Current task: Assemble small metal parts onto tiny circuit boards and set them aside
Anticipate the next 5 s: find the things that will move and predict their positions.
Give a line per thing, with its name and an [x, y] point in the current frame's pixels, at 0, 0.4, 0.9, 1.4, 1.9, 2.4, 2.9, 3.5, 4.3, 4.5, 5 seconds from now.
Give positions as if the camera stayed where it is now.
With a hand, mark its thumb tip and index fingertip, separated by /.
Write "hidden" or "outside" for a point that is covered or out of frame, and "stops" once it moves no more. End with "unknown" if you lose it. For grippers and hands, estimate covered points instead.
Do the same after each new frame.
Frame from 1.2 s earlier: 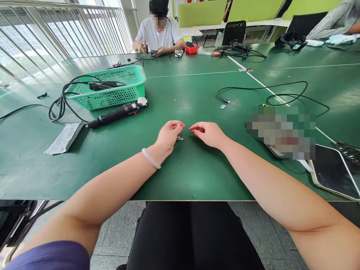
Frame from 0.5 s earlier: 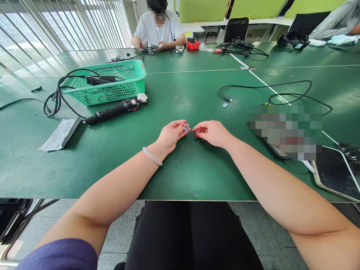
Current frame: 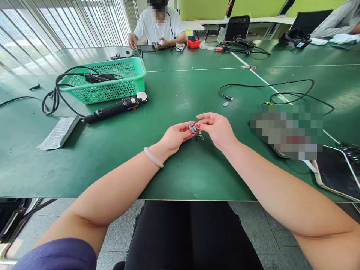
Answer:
tiny circuit board: [193, 129] [193, 128] [191, 126] [191, 126] [191, 126] [191, 126] [188, 123] [191, 129] stops
left hand: [192, 132]/[197, 123] [196, 131]/[199, 123] [193, 130]/[196, 122] [196, 133]/[197, 119] [195, 132]/[196, 118] [194, 131]/[197, 120] [191, 128]/[192, 118] [193, 135]/[193, 124] [197, 137]/[198, 127] [196, 136]/[199, 128] [194, 133]/[195, 125]
right hand: [193, 125]/[197, 119] [193, 125]/[197, 120] [194, 126]/[193, 126] [193, 123]/[195, 127] [193, 123]/[194, 126] [193, 123]/[194, 128] [200, 123]/[198, 125] [199, 126]/[196, 130] [199, 125]/[194, 131] [197, 126]/[193, 132] [202, 121]/[196, 125]

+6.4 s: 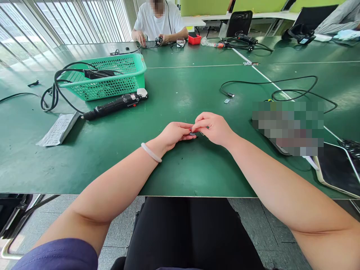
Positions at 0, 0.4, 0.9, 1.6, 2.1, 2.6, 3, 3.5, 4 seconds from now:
tiny circuit board: [192, 133] [192, 134] [192, 134] [192, 134] [192, 128] [189, 123] [191, 122] stops
tiny dark part: [197, 136] [197, 136] [197, 136] [197, 136] [197, 136] [195, 131] [194, 123] [194, 123] hidden
left hand: [194, 132]/[199, 130] [194, 133]/[199, 130] [194, 133]/[199, 130] [193, 133]/[199, 130] [190, 129]/[192, 126] [188, 122]/[185, 122] [194, 122]/[186, 123] [194, 124]/[187, 125] [196, 125]/[189, 125]
right hand: [196, 127]/[191, 133] [196, 128]/[190, 134] [196, 127]/[190, 133] [195, 128]/[191, 134] [198, 122]/[194, 125] [198, 131]/[196, 134] [198, 123]/[196, 128] stops

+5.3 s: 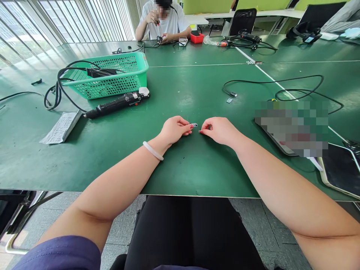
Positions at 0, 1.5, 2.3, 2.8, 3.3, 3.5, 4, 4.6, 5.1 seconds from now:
small silver metal bracket: [200, 132] [198, 128] [198, 128] stops
right hand: [202, 131]/[203, 133] [202, 127]/[201, 130] [202, 126]/[201, 130] [199, 130]/[197, 125] [199, 127]/[197, 127] stops

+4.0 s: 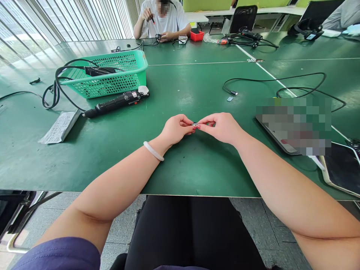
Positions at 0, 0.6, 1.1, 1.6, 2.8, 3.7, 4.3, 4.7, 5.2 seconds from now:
tiny circuit board: [195, 125] [196, 125] [196, 125] [196, 125] [191, 123] [188, 123] [141, 135] [111, 143] [111, 145]
left hand: [197, 127]/[191, 126] [198, 128]/[191, 125] [197, 128]/[191, 125] [196, 128]/[191, 125] [191, 128]/[187, 124] [193, 122]/[197, 120] [130, 131]/[135, 128] [110, 144]/[112, 139] [109, 147]/[113, 143]
right hand: [198, 127]/[198, 127] [199, 129]/[198, 126] [199, 129]/[198, 127] [199, 128]/[197, 127] [195, 127]/[193, 125] [191, 128]/[192, 127] [194, 123]/[193, 118] stops

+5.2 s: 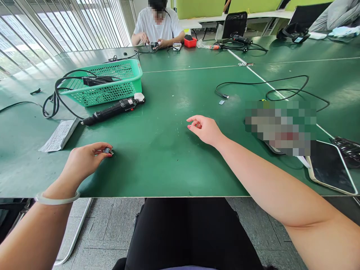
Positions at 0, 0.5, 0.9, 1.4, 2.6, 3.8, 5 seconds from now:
tiny circuit board: hidden hidden hidden hidden [175, 121] [186, 127] [185, 125]
left hand: [107, 153]/[111, 149] [108, 153]/[111, 147] [106, 154]/[109, 149] [109, 153]/[110, 147] [179, 118]/[180, 117] [185, 127]/[191, 120] [188, 128]/[192, 120]
right hand: [188, 127]/[187, 123] [189, 127]/[187, 123] [189, 127]/[187, 123] [188, 127]/[187, 124] [189, 133]/[187, 132] [187, 125]/[187, 124] [189, 125]/[189, 126]

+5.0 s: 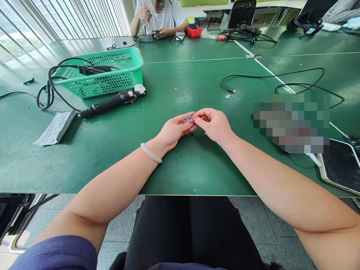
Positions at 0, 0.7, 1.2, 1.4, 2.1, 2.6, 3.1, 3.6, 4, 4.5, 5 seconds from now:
left hand: [192, 122]/[198, 114] [194, 126]/[199, 114] [193, 123]/[197, 117] [193, 124]/[196, 117] [193, 125]/[195, 116] [193, 122]/[195, 114] [186, 113]/[196, 115] [188, 117]/[196, 115] [188, 117]/[196, 115] [187, 118]/[196, 115] [192, 122]/[195, 117]

